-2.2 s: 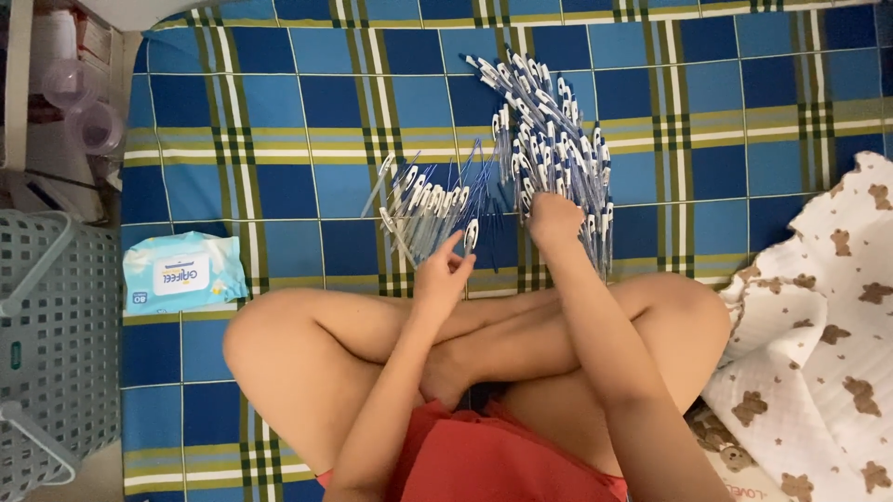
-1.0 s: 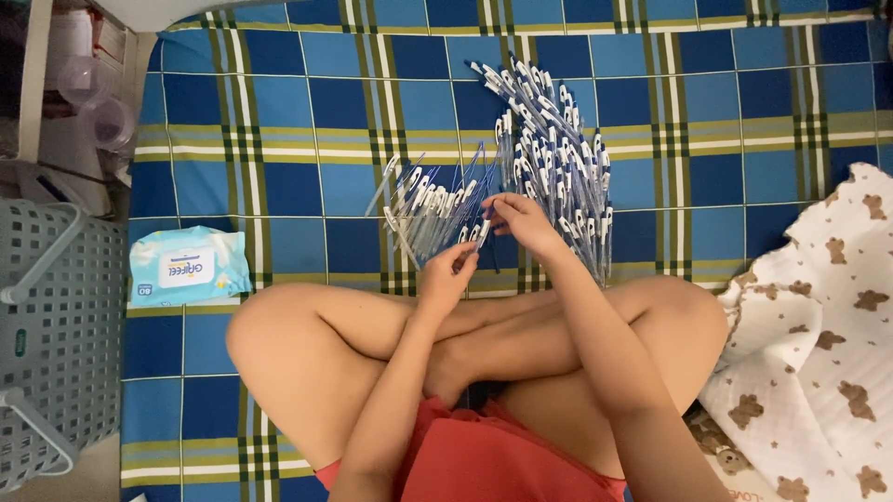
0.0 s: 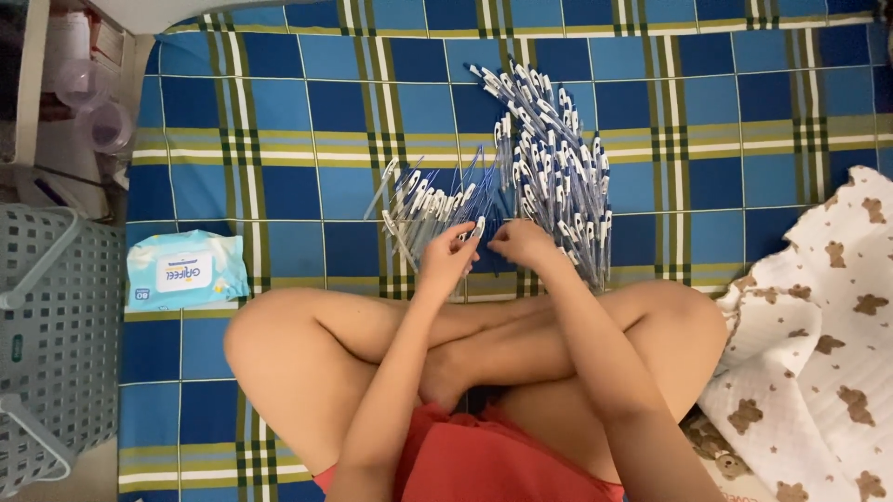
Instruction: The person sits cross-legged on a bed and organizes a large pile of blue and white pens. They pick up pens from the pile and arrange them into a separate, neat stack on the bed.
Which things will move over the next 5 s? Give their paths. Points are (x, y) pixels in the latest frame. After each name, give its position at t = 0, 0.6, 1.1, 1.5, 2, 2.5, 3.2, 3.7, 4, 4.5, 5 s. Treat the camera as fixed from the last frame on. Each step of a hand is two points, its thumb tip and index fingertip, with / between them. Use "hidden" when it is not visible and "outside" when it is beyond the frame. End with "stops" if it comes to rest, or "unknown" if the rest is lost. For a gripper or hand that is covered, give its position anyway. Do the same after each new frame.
clear pen with white clip: (476, 237) (447, 247) hidden hidden hidden hidden hidden hidden hidden hidden hidden
pair of clear pens with white clips: hidden hidden hidden hidden hidden hidden hidden (528, 233) (523, 231) (472, 238) (473, 238)
left hand: (475, 240)/(474, 225) (454, 257)/(446, 239) (461, 247)/(458, 244) (470, 261)/(470, 258) (471, 265)/(476, 261) (472, 252)/(471, 238) (470, 245)/(462, 230) (450, 259)/(441, 244) (464, 251)/(458, 235) (480, 258)/(480, 251) (480, 256)/(480, 253)
right hand: (490, 244)/(493, 246) (528, 217)/(530, 216) (476, 281)/(466, 265) (471, 230)/(472, 231) (496, 215)/(480, 206) (494, 240)/(493, 237) (530, 218)/(543, 213) (520, 238)/(535, 248) (513, 239)/(526, 244) (471, 241)/(482, 256) (489, 205)/(489, 211)

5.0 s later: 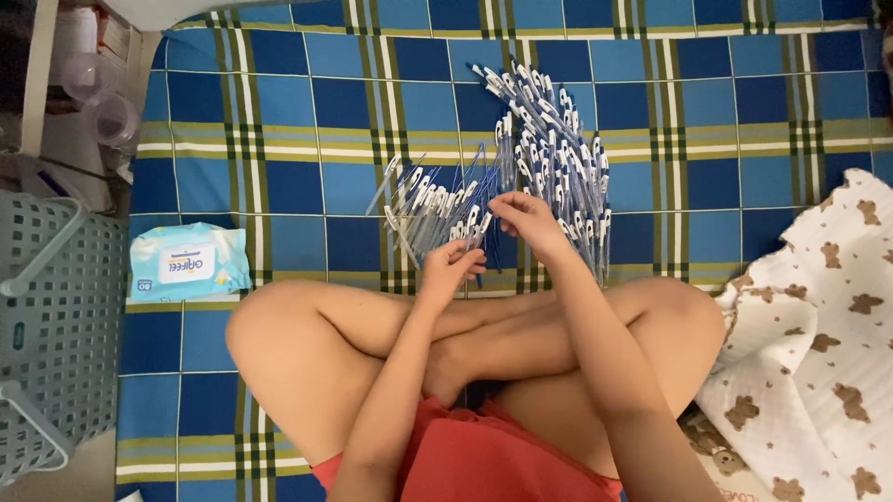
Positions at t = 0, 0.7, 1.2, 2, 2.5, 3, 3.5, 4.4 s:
left hand: (481, 250)/(482, 247) (478, 247)/(481, 243) (480, 250)/(485, 247) (481, 255)/(486, 250) (474, 231)/(481, 234) (484, 229)/(493, 236) (465, 240)/(468, 244) (465, 236)/(464, 239)
right hand: (491, 200)/(491, 207) (505, 193)/(496, 195) (549, 166)/(542, 166) (517, 185)/(503, 185) (510, 234)/(508, 239) (502, 234)/(508, 238) (541, 212)/(539, 212) (465, 260)/(461, 255)

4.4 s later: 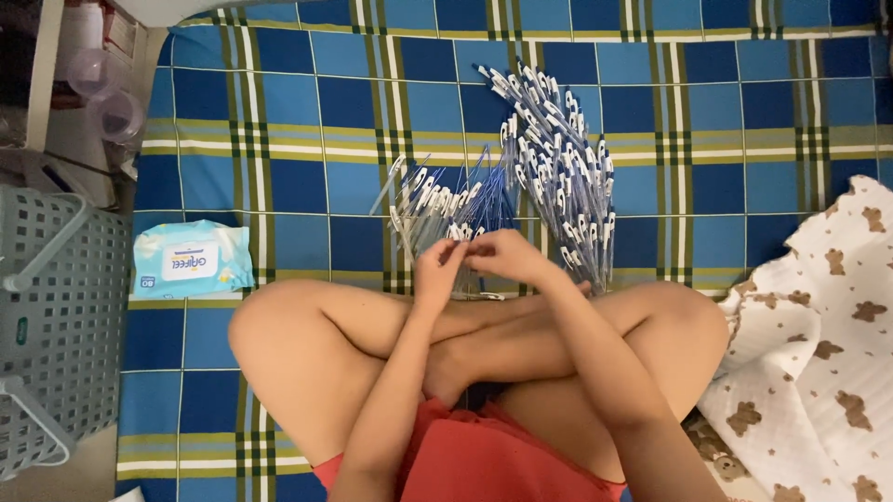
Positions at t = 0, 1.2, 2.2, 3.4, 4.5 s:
clear pen with white clip: (466, 254) (483, 246) (446, 242) hidden hidden
clear pen with white clip: hidden hidden (533, 208) (477, 252) (475, 261)
left hand: (468, 242)/(467, 245) (489, 233)/(488, 254) (454, 244)/(440, 238) (481, 249)/(483, 251) (479, 250)/(488, 254)
right hand: (468, 266)/(463, 260) (516, 230)/(510, 224) (526, 218)/(536, 222) (488, 218)/(481, 226) (524, 175)/(521, 184)

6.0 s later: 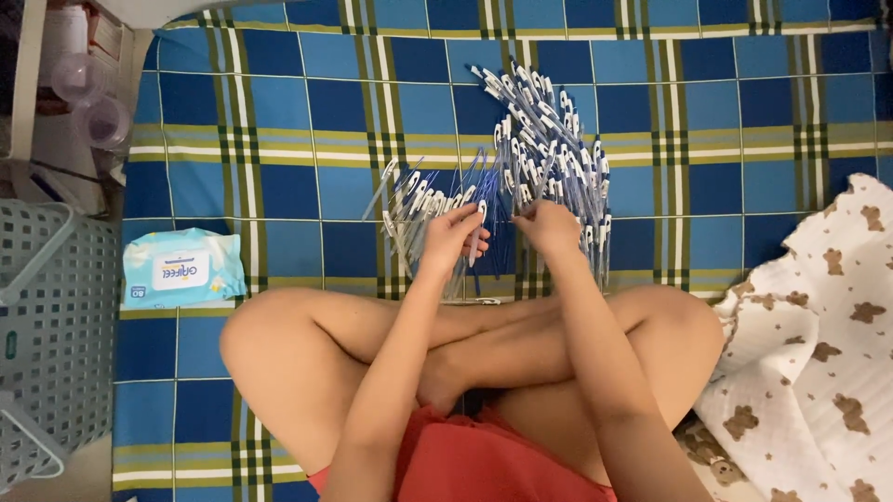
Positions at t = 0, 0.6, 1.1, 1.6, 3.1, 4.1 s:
clear pen with white clip: (477, 229) (430, 243) hidden hidden hidden hidden
pair of clear pens with white clips: hidden (533, 206) (471, 240) (461, 245) (473, 252) (487, 229)
left hand: (482, 213)/(475, 205) (440, 249)/(432, 237) (465, 244)/(463, 245) (475, 243)/(471, 244) (477, 262)/(483, 263) (495, 222)/(502, 225)
right hand: (515, 222)/(521, 221) (520, 231)/(534, 236) (482, 269)/(486, 265) (464, 251)/(462, 251) (493, 217)/(489, 215) (513, 215)/(514, 211)

